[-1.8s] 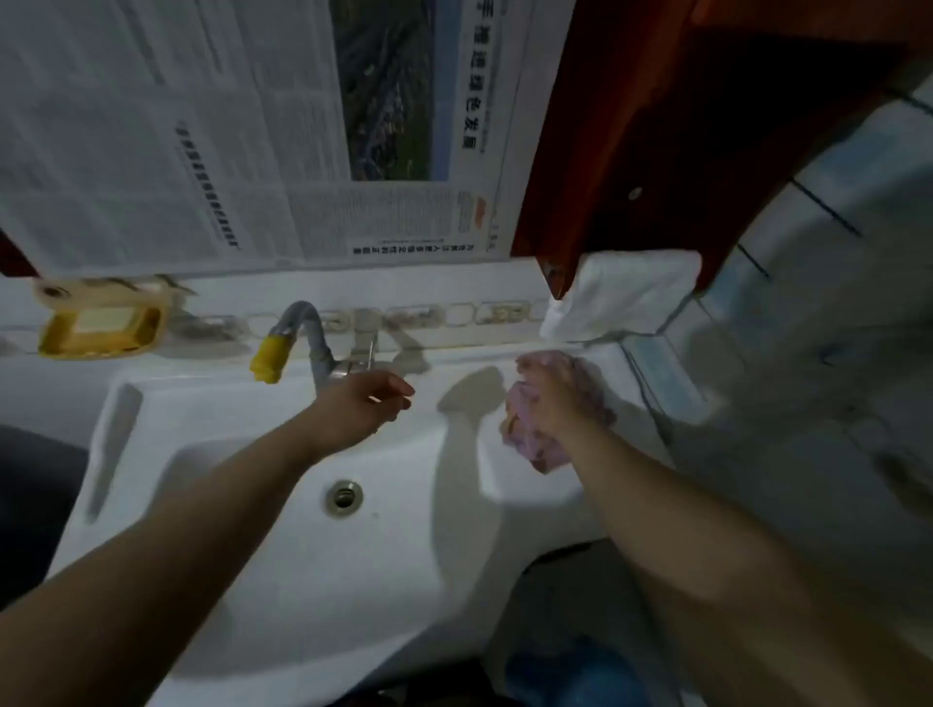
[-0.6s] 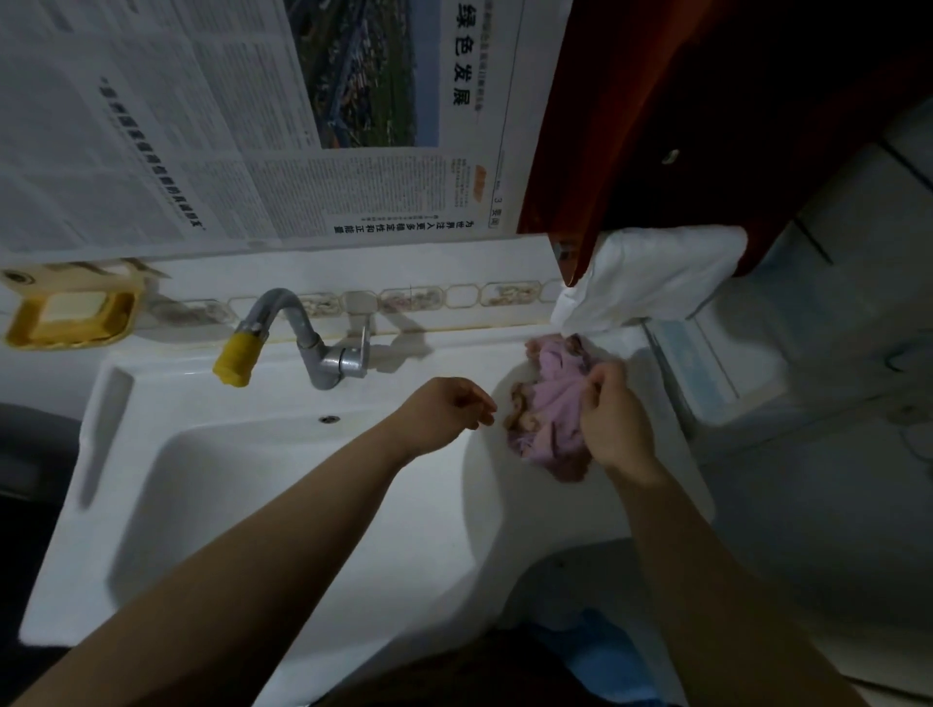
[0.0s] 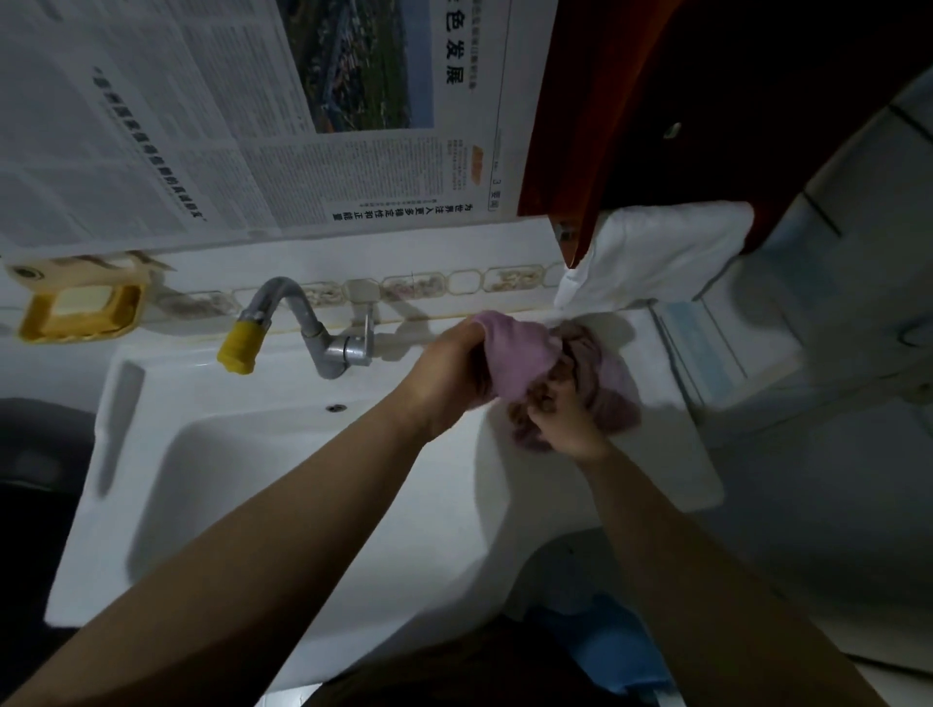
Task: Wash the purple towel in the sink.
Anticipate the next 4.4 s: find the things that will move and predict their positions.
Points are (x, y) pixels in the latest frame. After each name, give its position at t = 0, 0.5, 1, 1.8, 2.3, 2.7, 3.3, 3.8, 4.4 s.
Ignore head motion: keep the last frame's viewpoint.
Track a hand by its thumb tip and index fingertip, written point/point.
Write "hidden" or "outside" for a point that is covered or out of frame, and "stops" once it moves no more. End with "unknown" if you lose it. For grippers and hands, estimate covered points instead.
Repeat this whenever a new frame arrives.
purple towel: (518, 359) (339, 448) (257, 464) (265, 432) (264, 446) (295, 477) (260, 477) (265, 444) (310, 478)
left hand: (490, 338)/(514, 349) (313, 350)/(346, 352) (227, 448)/(241, 414) (235, 419)/(248, 382) (219, 409)/(252, 418) (250, 396)/(255, 411) (251, 422)/(264, 430) (219, 410)/(225, 451) (252, 400)/(288, 412)
right hand: (530, 404)/(529, 388) (409, 403)/(394, 407) (350, 312)/(364, 324) (342, 325)/(359, 346) (266, 379)/(273, 402) (245, 383)/(256, 419) (295, 400)/(268, 441) (285, 388)/(287, 394) (268, 381)/(275, 413)

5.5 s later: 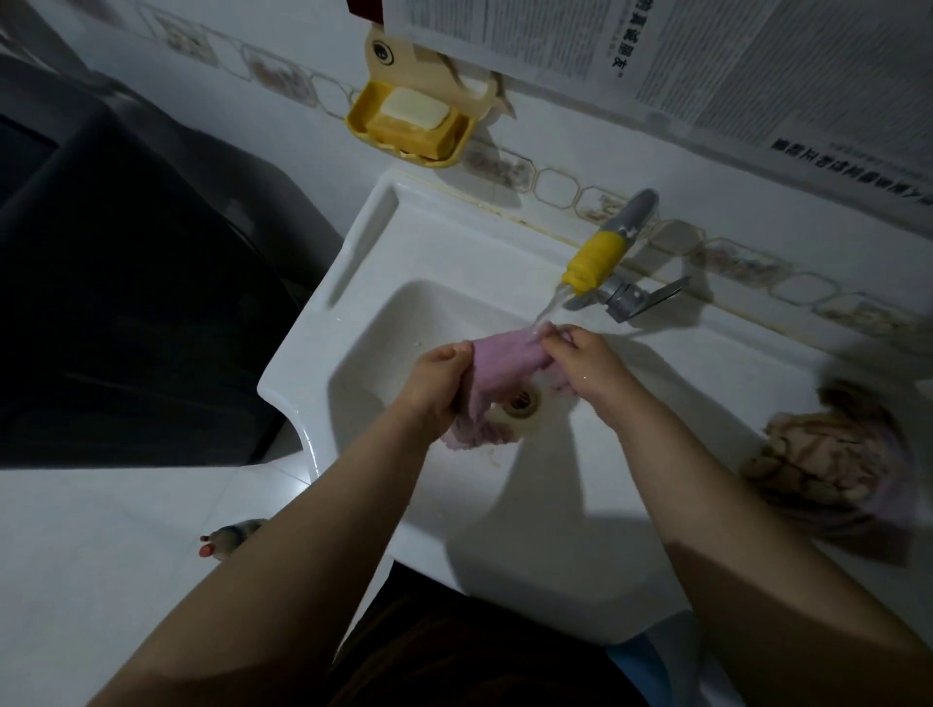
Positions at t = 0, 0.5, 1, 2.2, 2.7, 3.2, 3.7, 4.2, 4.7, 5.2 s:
purple towel: (499, 375) (518, 403) (518, 377) (502, 370) (506, 390) (500, 382) (491, 372) (503, 381) (498, 413) (499, 393)
left hand: (465, 346)/(486, 357) (509, 317)/(535, 354) (502, 333)/(523, 337) (496, 315)/(479, 351) (512, 299)/(525, 330) (494, 352)/(510, 336) (506, 336)/(516, 317) (519, 336)/(518, 342) (506, 322)/(535, 339) (541, 333)/(511, 366)
right hand: (537, 328)/(532, 342) (525, 295)/(518, 334) (536, 350)/(544, 333) (534, 367)/(538, 332) (528, 285)/(513, 329) (526, 321)/(524, 320) (520, 329)/(512, 341) (547, 314)/(553, 340) (515, 304)/(513, 338) (560, 292)/(540, 321)

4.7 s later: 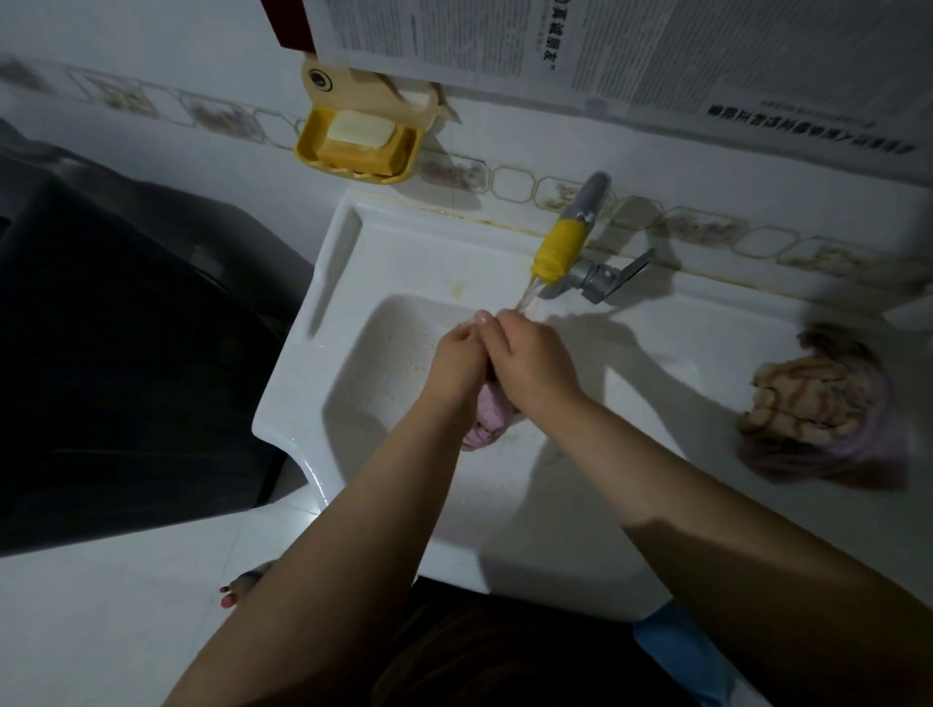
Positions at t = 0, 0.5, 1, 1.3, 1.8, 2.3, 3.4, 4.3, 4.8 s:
purple towel: (493, 411) (491, 391) (473, 358) (497, 389) (496, 400) (492, 370) (509, 395) (507, 391) (508, 364)
left hand: (485, 322)/(517, 333) (520, 327)/(498, 363) (449, 266)/(455, 275) (469, 290)/(490, 319) (490, 298)/(511, 314) (483, 291)/(474, 332) (544, 302)/(547, 356) (498, 299)/(519, 331) (499, 298)/(512, 335)
right hand: (491, 303)/(495, 336) (532, 284)/(518, 315) (498, 363)/(498, 377) (493, 296)/(500, 340) (509, 280)/(509, 333) (498, 377)/(526, 385) (512, 271)/(512, 308) (500, 269)/(499, 311) (500, 282)/(502, 305)

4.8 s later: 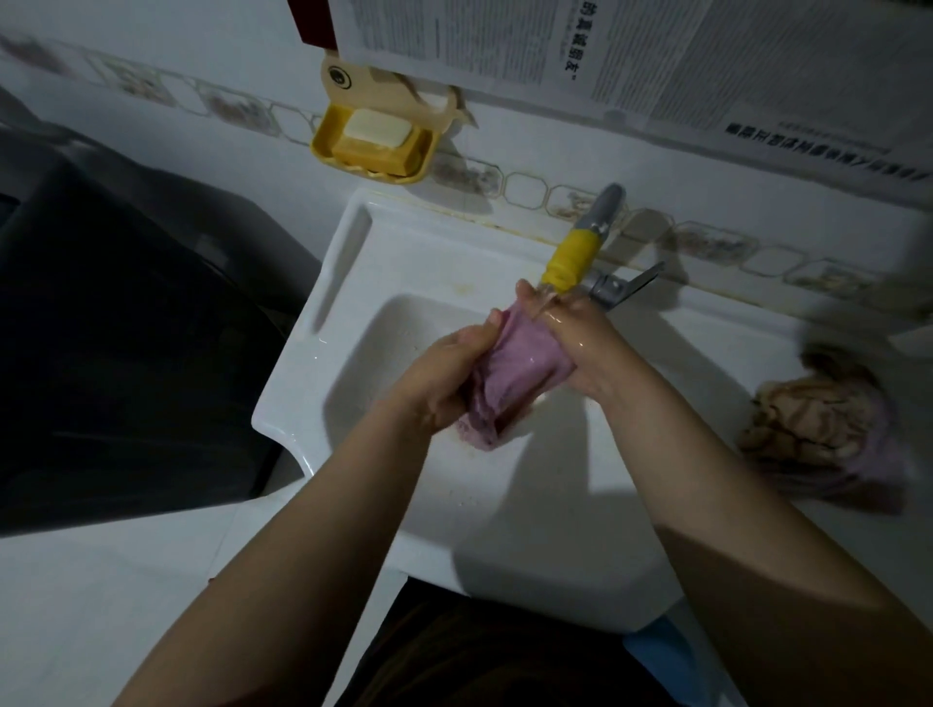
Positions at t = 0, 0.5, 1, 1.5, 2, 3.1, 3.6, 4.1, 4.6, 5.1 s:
purple towel: (513, 370) (505, 374) (520, 424) (501, 365) (495, 376) (503, 353) (512, 417) (495, 345) (484, 355) (508, 394)
left hand: (508, 304)/(518, 342) (490, 339)/(505, 342) (506, 315)/(529, 345) (521, 300)/(536, 318) (474, 287)/(489, 336) (427, 305)/(442, 315) (485, 296)/(516, 331) (466, 259)/(490, 295) (413, 308)/(417, 342) (520, 387)/(511, 352)
right hand: (510, 288)/(510, 311) (550, 304)/(542, 307) (502, 282)/(514, 330) (549, 282)/(491, 328) (506, 316)/(509, 366) (545, 316)/(527, 328) (510, 320)/(497, 354) (516, 298)/(497, 343) (543, 371)/(538, 350) (506, 399)/(511, 350)

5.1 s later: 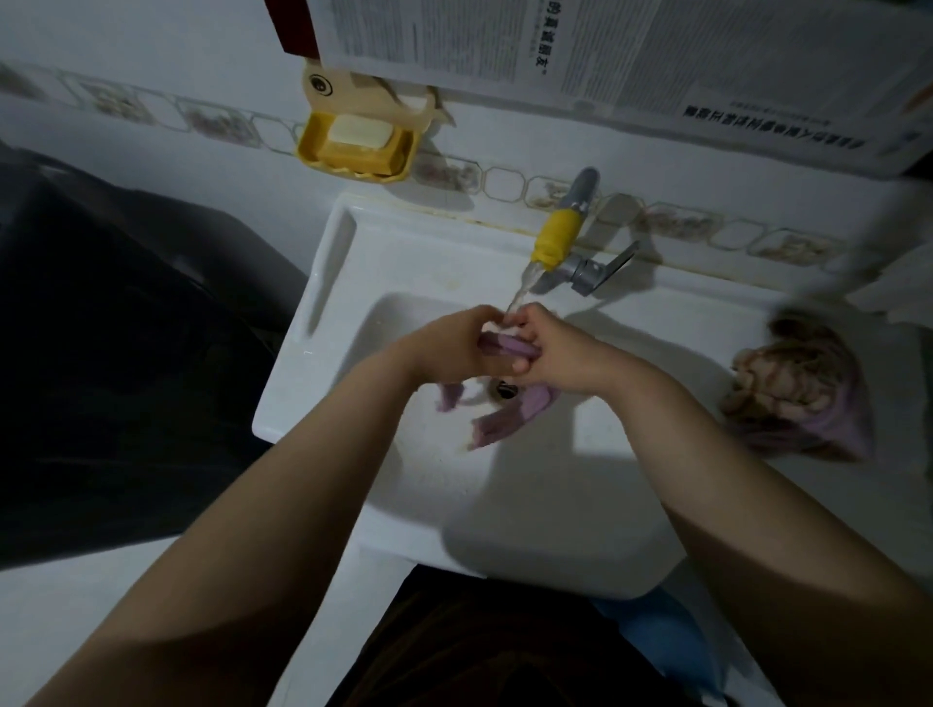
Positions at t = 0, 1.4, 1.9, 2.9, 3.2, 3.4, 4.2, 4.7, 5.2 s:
purple towel: (504, 376) (507, 344) (476, 349) (518, 382) (503, 349) (482, 333) (499, 316) (513, 381) (518, 339)
left hand: (516, 367)/(504, 337) (504, 322)/(506, 357) (397, 318)/(421, 311) (501, 285)/(540, 336) (495, 305)/(522, 324) (405, 294)/(447, 305) (437, 310)/(454, 334) (509, 288)/(533, 322) (518, 299)/(531, 345)
right hand: (503, 380)/(504, 334) (516, 288)/(507, 298) (526, 358)/(516, 350) (518, 268)/(497, 294) (530, 263)/(514, 277) (539, 290)/(531, 306) (547, 263)/(524, 282) (503, 272)/(483, 281) (523, 273)/(511, 277)

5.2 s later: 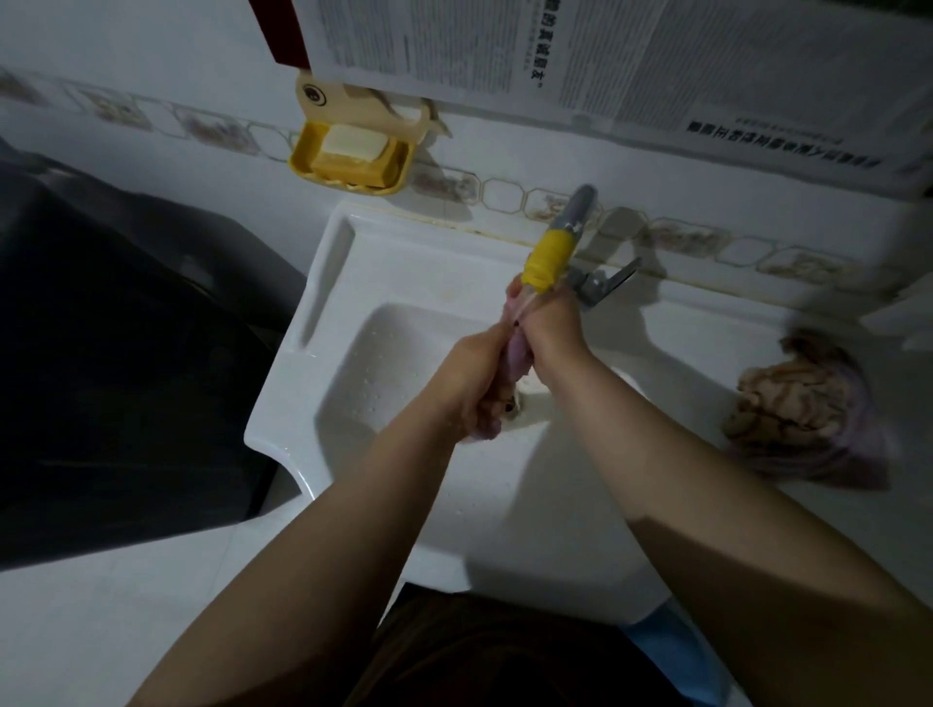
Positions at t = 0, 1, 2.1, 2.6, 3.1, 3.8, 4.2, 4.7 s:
purple towel: (512, 357) (485, 368) (504, 344) (509, 334) (510, 333) (480, 362) (491, 371) (497, 357)
left hand: (511, 317)/(523, 365) (430, 297)/(418, 289) (462, 329)/(480, 320) (490, 339)/(510, 322) (485, 341)/(507, 321) (454, 325)/(446, 345) (427, 382)/(431, 337) (494, 350)/(500, 383)
right hand: (519, 288)/(507, 291) (530, 384)/(534, 386) (492, 340)/(494, 312) (522, 300)/(512, 309) (519, 300)/(508, 303) (522, 322)/(509, 351) (499, 391)/(506, 390) (490, 334)/(494, 340)

